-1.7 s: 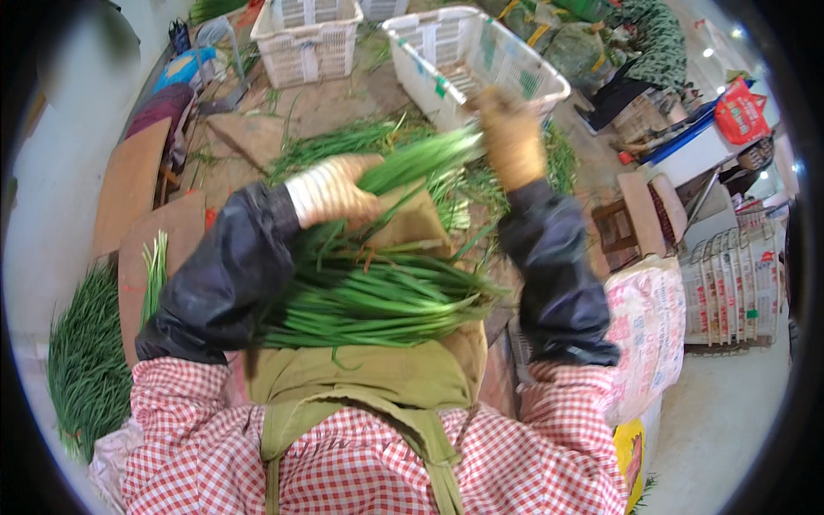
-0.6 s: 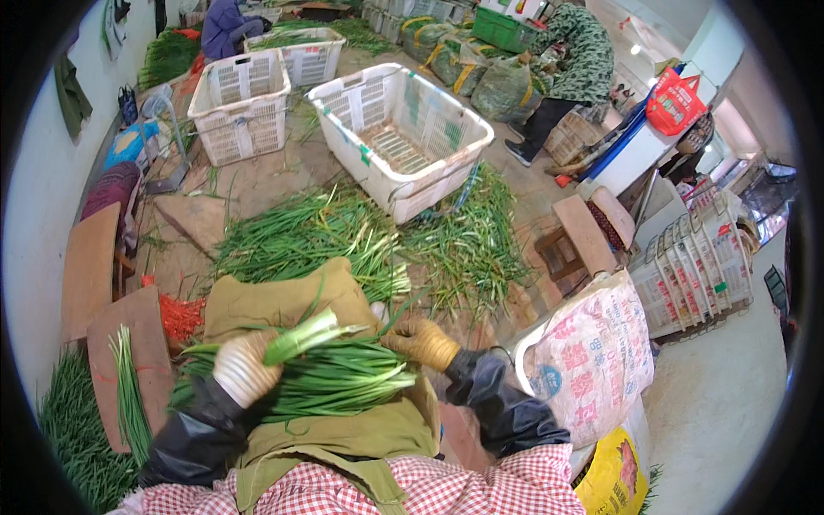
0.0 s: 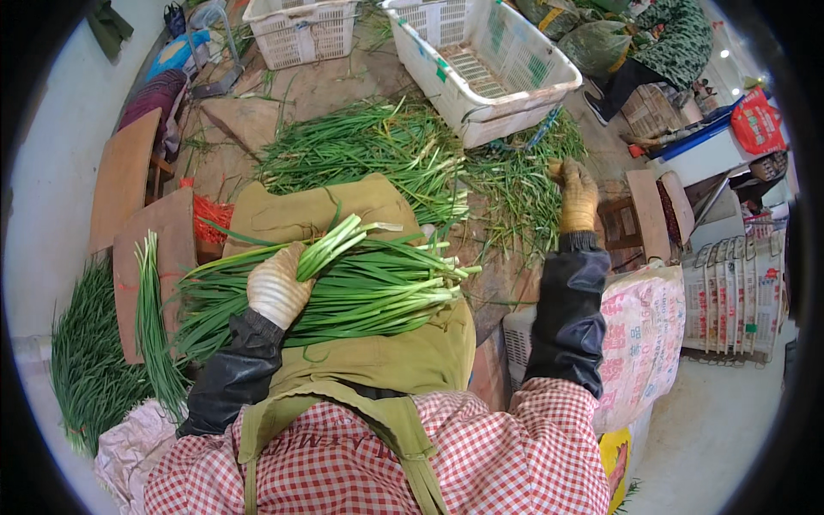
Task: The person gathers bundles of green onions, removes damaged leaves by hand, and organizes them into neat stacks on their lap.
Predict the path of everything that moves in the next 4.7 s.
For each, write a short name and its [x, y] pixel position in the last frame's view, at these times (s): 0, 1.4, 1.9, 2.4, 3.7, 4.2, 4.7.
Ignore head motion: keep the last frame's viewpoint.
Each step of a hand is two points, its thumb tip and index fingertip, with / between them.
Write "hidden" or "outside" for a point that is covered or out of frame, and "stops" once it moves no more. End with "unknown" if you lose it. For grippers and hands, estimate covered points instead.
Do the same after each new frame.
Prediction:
bunch of green onions: [306, 263] [308, 256] [309, 254] [265, 225] [351, 162] [195, 96] [273, 131]
left hand: [313, 275]/[301, 248] [313, 266]/[298, 240] [316, 265]/[297, 238] [292, 233]/[278, 207] [407, 194]/[404, 164] [238, 104]/[234, 65] [304, 153]/[307, 136]
right hand: [562, 163]/[553, 161] [533, 239]/[522, 233] [466, 260]/[462, 251] [447, 223]/[438, 215] [504, 194]/[484, 183] [542, 204]/[534, 211] [496, 270]/[492, 274]

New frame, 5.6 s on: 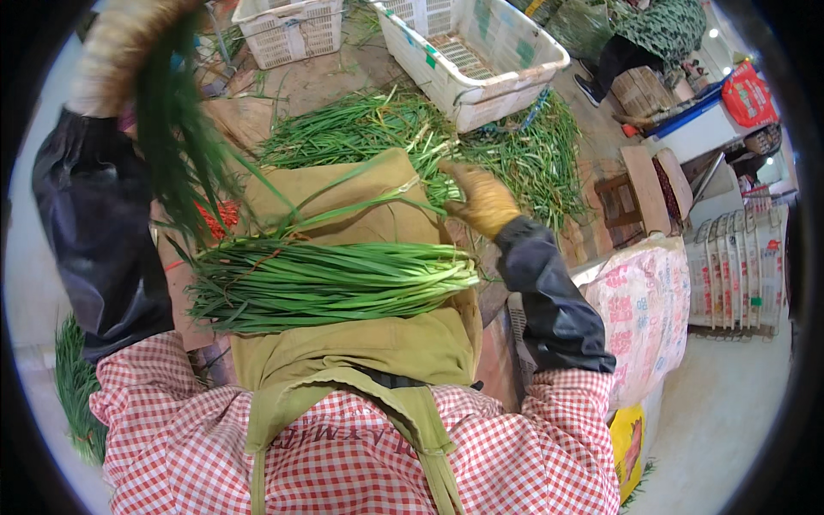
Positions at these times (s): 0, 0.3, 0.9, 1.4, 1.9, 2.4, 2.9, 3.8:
bunch of green onions: [167, 97] [263, 56] [364, 183] [331, 185] [326, 170] [332, 168] [347, 178] [339, 171]
left hand: outside [269, 76]/[281, 28] [379, 211]/[389, 198] [364, 192]/[370, 180] [347, 186]/[360, 166] [368, 189]/[372, 179] [374, 206]/[389, 182] [366, 197]/[369, 184]
right hand: [448, 197]/[445, 166] [495, 205]/[502, 199] [464, 173]/[458, 169] [418, 191]/[413, 201] [555, 165]/[583, 157] [440, 202]/[437, 182] [458, 212]/[454, 206] [527, 209]/[531, 192]

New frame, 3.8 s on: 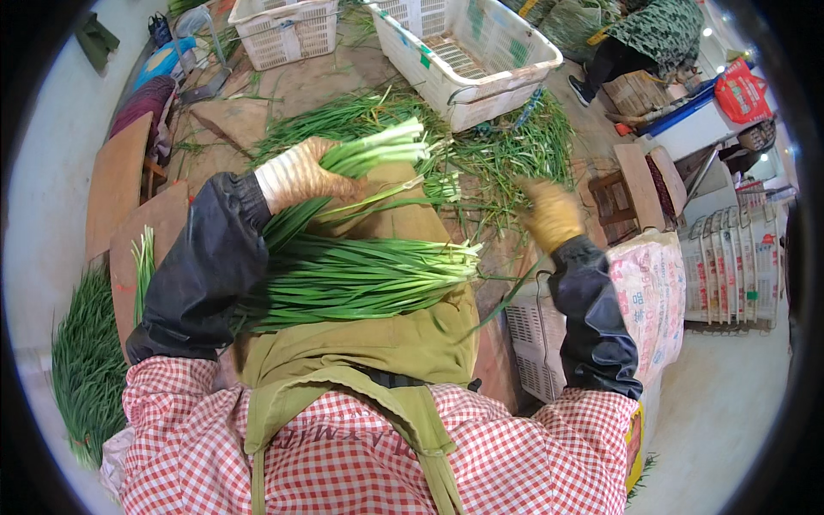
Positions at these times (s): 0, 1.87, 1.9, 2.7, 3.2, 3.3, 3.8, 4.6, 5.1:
bunch of green onions: [332, 167] [335, 171] [337, 171] [341, 157] [350, 151] [317, 132] [335, 156] [265, 137] [277, 133]
left hand: [359, 193]/[362, 180] [369, 190]/[386, 176] [370, 191]/[387, 177] [364, 187]/[376, 169] [380, 179]/[384, 152] [347, 153]/[354, 133] [361, 178]/[364, 162] [297, 127]/[304, 110] [313, 127]/[318, 112]
right hand: [520, 204]/[524, 187] [477, 193]/[468, 199] [482, 190]/[473, 196] [454, 256]/[450, 245] [459, 163]/[453, 153] [475, 206]/[473, 196] [520, 177]/[513, 179] [606, 162]/[603, 162] [469, 226]/[465, 215]

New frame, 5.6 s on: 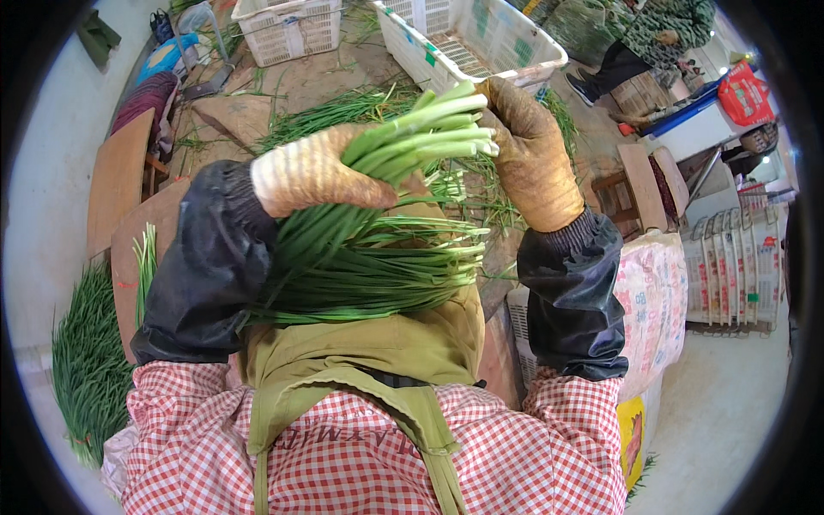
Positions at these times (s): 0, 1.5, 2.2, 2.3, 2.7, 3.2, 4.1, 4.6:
bunch of green onions: [360, 174] [298, 134] [314, 154] [316, 153] [321, 142] [347, 173] [340, 180] [338, 185]
left hand: [398, 203]/[421, 163] [340, 139]/[373, 96] [343, 164]/[376, 131] [352, 159]/[378, 125] [352, 155]/[364, 135] [389, 180]/[369, 144] [382, 182]/[362, 146] [382, 174]/[366, 152]
right hand: [468, 110]/[463, 116] [494, 114]/[478, 100] [491, 193]/[487, 179] [490, 183]/[493, 168] [515, 204]/[501, 214] [453, 214]/[447, 219] [459, 225]/[460, 228] [551, 217]/[553, 172]

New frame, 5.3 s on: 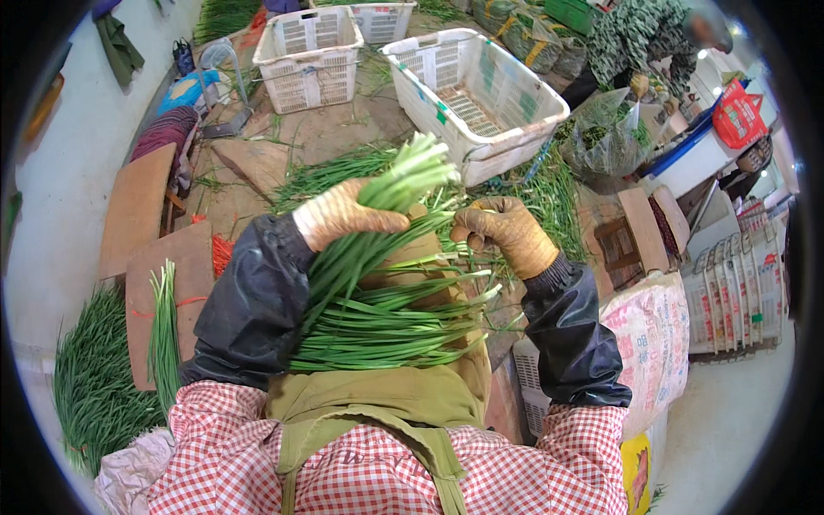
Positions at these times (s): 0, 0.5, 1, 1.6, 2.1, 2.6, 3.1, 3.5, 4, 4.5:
bunch of green onions: [360, 225] [374, 224] [375, 224] [375, 221] [351, 210] [355, 221] [344, 225] [324, 200] [343, 204] [164, 122]
left hand: [403, 226]/[411, 202] [400, 226]/[405, 208] [404, 233]/[410, 212] [408, 228]/[415, 202] [389, 209]/[401, 190] [393, 232]/[412, 195] [377, 221]/[388, 204] [341, 191]/[359, 175] [374, 203]/[392, 163] [157, 20]/outside
right hand: [463, 216]/[461, 226] [422, 206]/[421, 213] [465, 214]/[460, 220] [469, 186]/[455, 190] [480, 285]/[482, 281] [482, 182]/[474, 192] [413, 208]/[411, 208] [452, 218]/[472, 180] [447, 121]/[427, 135] [445, 278]/[449, 219]

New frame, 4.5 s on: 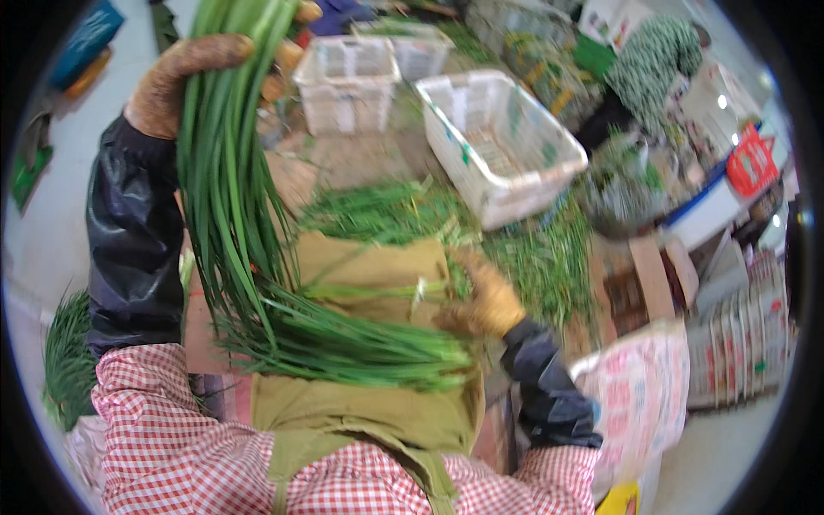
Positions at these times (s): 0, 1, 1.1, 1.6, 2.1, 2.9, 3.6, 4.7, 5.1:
bunch of green onions: [225, 116] [240, 197] [292, 209] [291, 221] [339, 271] [362, 253] [307, 251] [258, 252] [154, 283]
left hand: [235, 31]/[294, 14] [250, 188]/[284, 155] [318, 217]/[349, 182] [320, 211]/[349, 190] [376, 267]/[399, 256] [276, 173]/[355, 192] [291, 261]/[341, 268] [241, 280]/[283, 294] [149, 280]/[184, 280]
right hand: [447, 305]/[458, 250] [510, 315]/[504, 298] [504, 348]/[497, 332] [619, 285]/[605, 284] [476, 225]/[492, 180] [424, 130]/[432, 138] [413, 120]/[425, 116] [305, 252]/[299, 249] [400, 276]/[384, 268]

